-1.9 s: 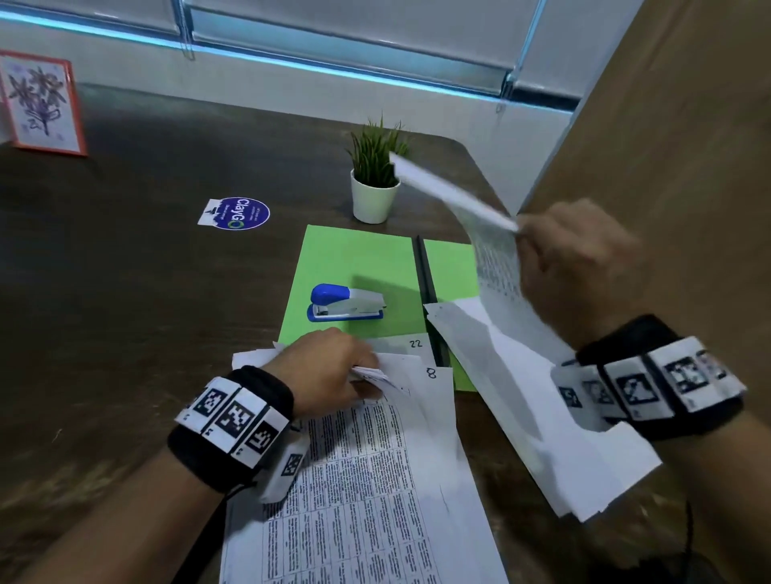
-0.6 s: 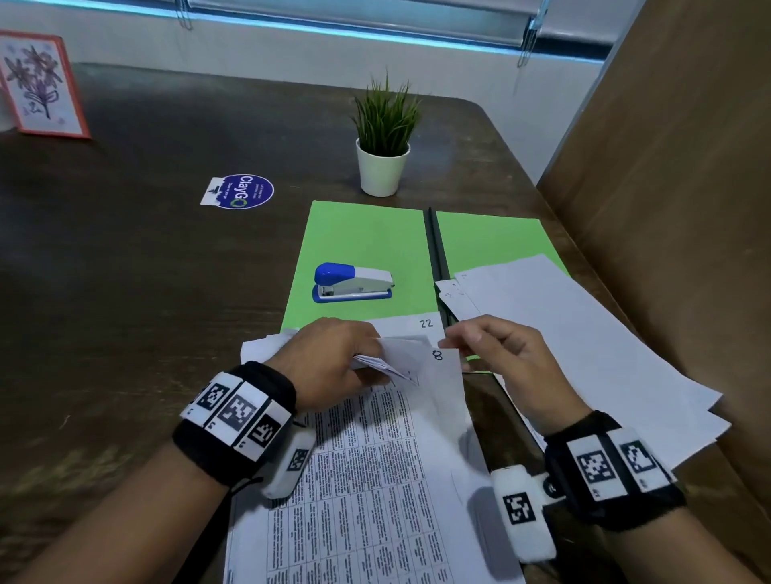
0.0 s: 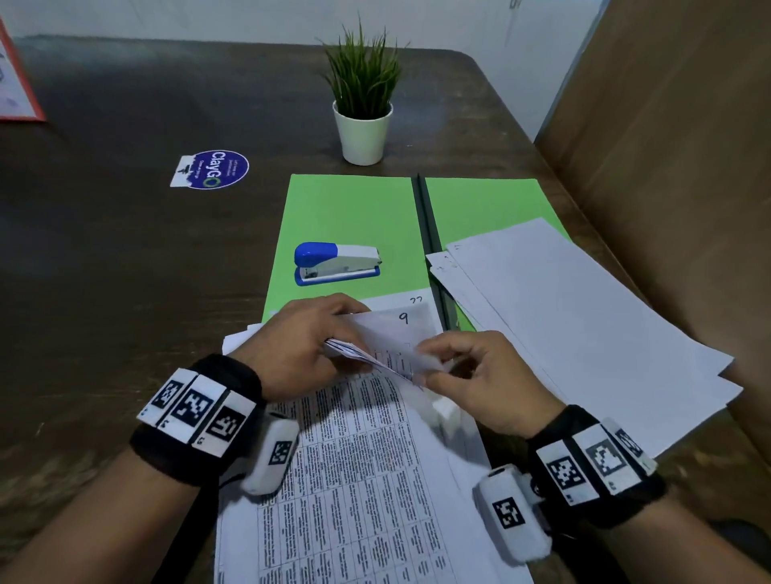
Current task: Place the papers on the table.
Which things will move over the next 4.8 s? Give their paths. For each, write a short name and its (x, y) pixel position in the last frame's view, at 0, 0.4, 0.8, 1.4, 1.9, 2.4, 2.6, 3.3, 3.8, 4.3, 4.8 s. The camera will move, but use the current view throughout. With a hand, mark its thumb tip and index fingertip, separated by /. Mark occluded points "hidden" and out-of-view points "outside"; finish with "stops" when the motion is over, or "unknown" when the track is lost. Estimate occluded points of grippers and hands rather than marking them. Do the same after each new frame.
printed sheet numbered 8: (422, 379) (428, 372) (429, 356) (553, 184) (582, 325) stops
printed sheet numbered 9: (404, 330) (404, 330) (404, 330) (404, 330) (404, 330) (415, 383) (414, 380) (418, 384) (416, 384) (407, 383) (481, 271)
left hand: (368, 371)/(376, 362) (371, 362)/(370, 355) (361, 339)/(354, 349) (364, 333)/(357, 344) (368, 370)/(384, 363) (349, 370)/(370, 359) (347, 369)/(366, 360) (351, 370)/(363, 363) (350, 366)/(360, 365) (339, 348)/(363, 350) (364, 352)/(358, 357)
right hand: (417, 373)/(412, 360) (438, 368)/(469, 394) (450, 370)/(495, 406) (636, 108)/(639, 138) (490, 316)/(515, 316) (382, 348)/(400, 319) (388, 334)/(396, 308) (391, 328)/(396, 303) (389, 332)/(396, 318) (409, 367)/(429, 385) (576, 175)/(565, 199)

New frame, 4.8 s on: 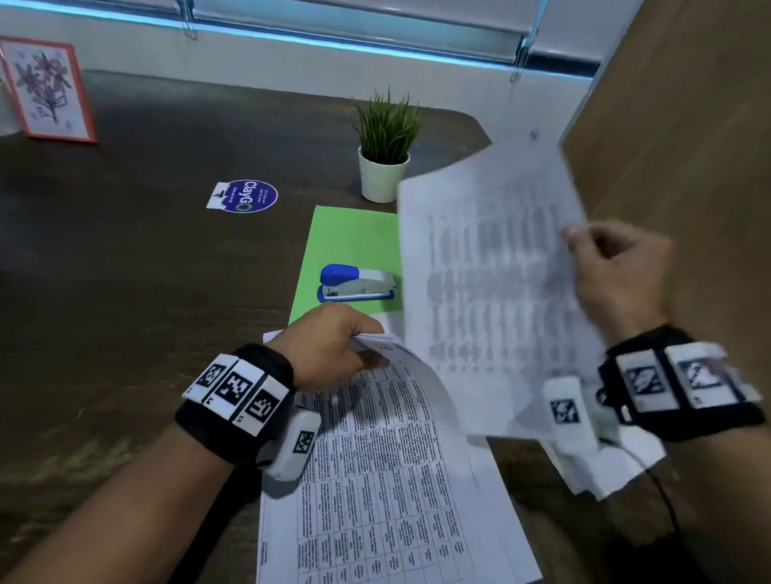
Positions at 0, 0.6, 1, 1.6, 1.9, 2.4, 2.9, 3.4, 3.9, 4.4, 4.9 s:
stack of printed papers: (376, 467) (379, 461) (377, 457) (375, 456) (375, 457) (374, 455) (375, 453) (376, 454) (376, 454) (371, 445) (375, 443)
printed sheet numbered 9: (496, 289) (582, 337) (571, 342) (576, 349) (576, 349) (576, 349) (576, 349) hidden hidden hidden hidden
printed sheet numbered 10: hidden (443, 364) (443, 364) (430, 359) (426, 343) (480, 247) (473, 247) (579, 347) (567, 354) stops
left hand: (385, 360)/(380, 363) (387, 364)/(383, 370) (385, 362)/(381, 368) (386, 361)/(379, 365) (383, 356)/(380, 359) (374, 343)/(373, 357) (382, 349)/(380, 358) (380, 351)/(381, 358) (378, 354)/(385, 348) (366, 350)/(375, 307) (375, 353)/(375, 348)
right hand: (570, 222)/(561, 240) (508, 317)/(507, 317) (482, 328)/(494, 329) (407, 331)/(419, 334) (432, 342)/(466, 355) (542, 189)/(537, 204) (500, 288)/(500, 292) (485, 336)/(489, 339) (414, 338)/(411, 349) (427, 371)/(434, 319) (429, 369)/(415, 347)

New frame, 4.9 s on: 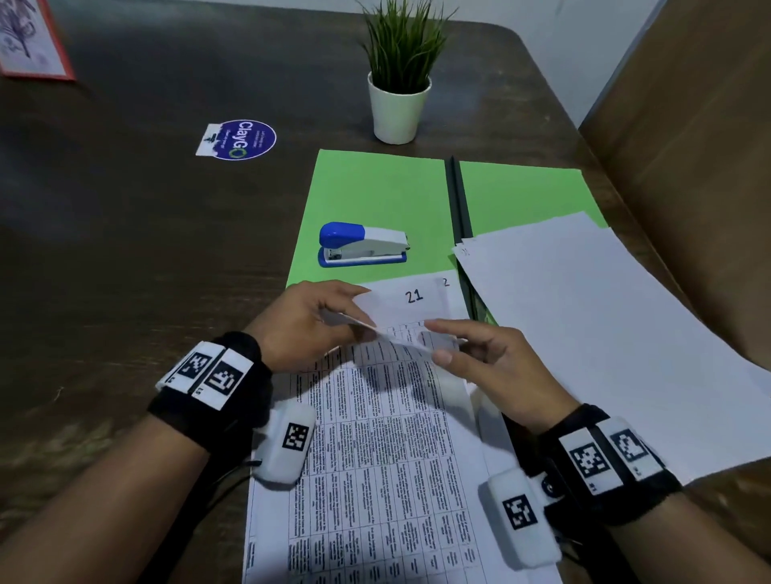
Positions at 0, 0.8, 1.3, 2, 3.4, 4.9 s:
left hand: (378, 334)/(380, 326) (374, 305)/(388, 291) (374, 310)/(386, 294) (384, 315)/(383, 311) (368, 323)/(378, 322) (381, 319)/(379, 322)
right hand: (442, 356)/(428, 326) (445, 329)/(433, 325) (439, 339)/(432, 327) (416, 355)/(421, 338) (424, 346)/(421, 335) (450, 324)/(453, 296)

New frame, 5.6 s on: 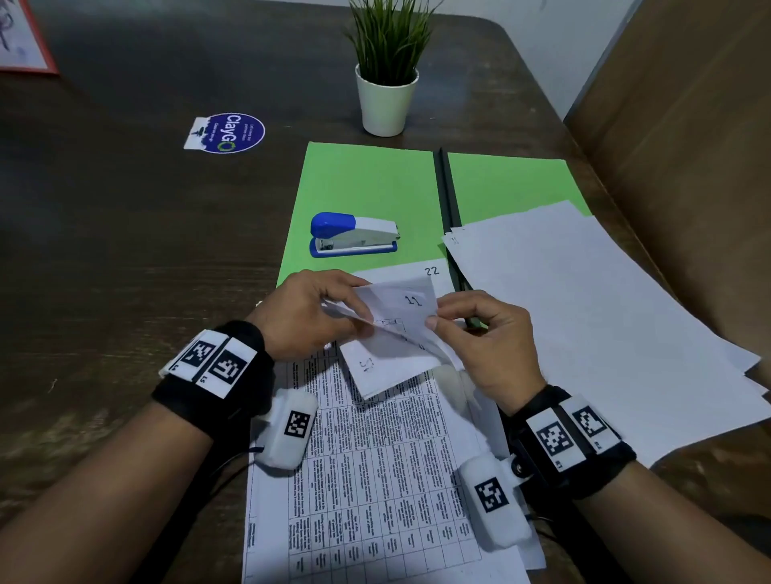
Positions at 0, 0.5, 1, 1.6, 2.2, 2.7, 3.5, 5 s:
printed sheet numbered 11: (417, 315) (409, 317) (407, 319) (409, 319) (391, 314) (391, 312) (412, 318) (640, 127)
left hand: (366, 332)/(369, 321) (369, 336)/(370, 327) (369, 337)/(370, 327) (371, 335)/(369, 328) (370, 336)/(370, 329) (370, 337)/(370, 330) (380, 340)/(375, 308) (357, 337)/(366, 330)
right hand: (429, 323)/(436, 320) (427, 312)/(429, 294) (424, 314)/(426, 283) (432, 291)/(424, 287) (408, 307)/(404, 284) (425, 306)/(421, 301) (427, 315)/(465, 336) (666, 108)/(671, 122)

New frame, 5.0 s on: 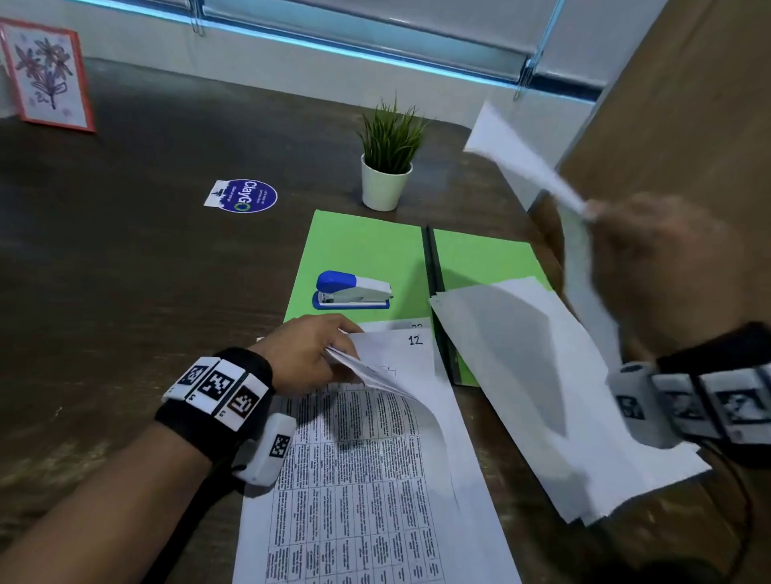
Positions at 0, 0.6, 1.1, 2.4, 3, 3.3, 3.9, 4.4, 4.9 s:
printed sheet numbered 11: (576, 235) (566, 369) (565, 370) (565, 370) (565, 370) (565, 370) hidden hidden hidden
printed sheet numbered 12: (424, 376) (424, 376) (423, 378) (407, 365) (454, 404) (539, 287) (571, 339) (566, 371) (563, 377)
left hand: (355, 381)/(363, 375) (359, 383)/(368, 376) (353, 383)/(366, 377) (352, 381)/(359, 374) (355, 380)/(359, 370) (356, 378)/(359, 369) (367, 354)/(370, 347) (359, 373)/(366, 360) (364, 372)/(366, 377)
right hand: (595, 222)/(600, 231) (481, 363)/(479, 362) (423, 336)/(425, 306) (421, 375)/(445, 394) (470, 391)/(497, 405) (599, 217)/(606, 228) (511, 336)/(515, 346) (483, 356)/(501, 369) (406, 354)/(414, 300)

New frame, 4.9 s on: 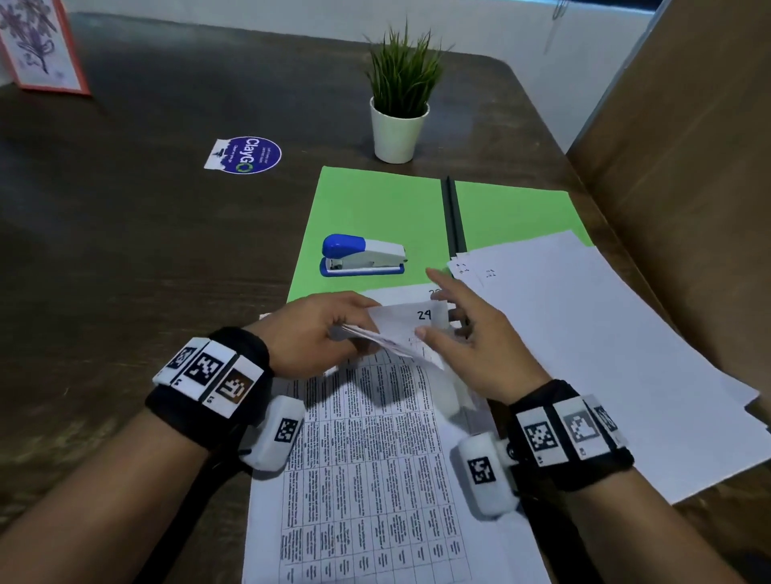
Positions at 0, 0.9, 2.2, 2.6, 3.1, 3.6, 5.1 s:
printed sheet numbered 13: hidden (418, 318) (422, 338) (427, 338) (446, 352) (454, 362) (606, 346)
left hand: (373, 347)/(375, 352) (370, 343)/(378, 339) (374, 357)/(386, 348) (373, 347)/(390, 336) (369, 339)/(376, 338) stops
right hand: (418, 326)/(427, 266) (429, 345)/(427, 345) (437, 339)/(435, 340) (445, 333)/(448, 356) (452, 332)/(477, 366) (463, 359)/(484, 389) (481, 310)/(518, 341)

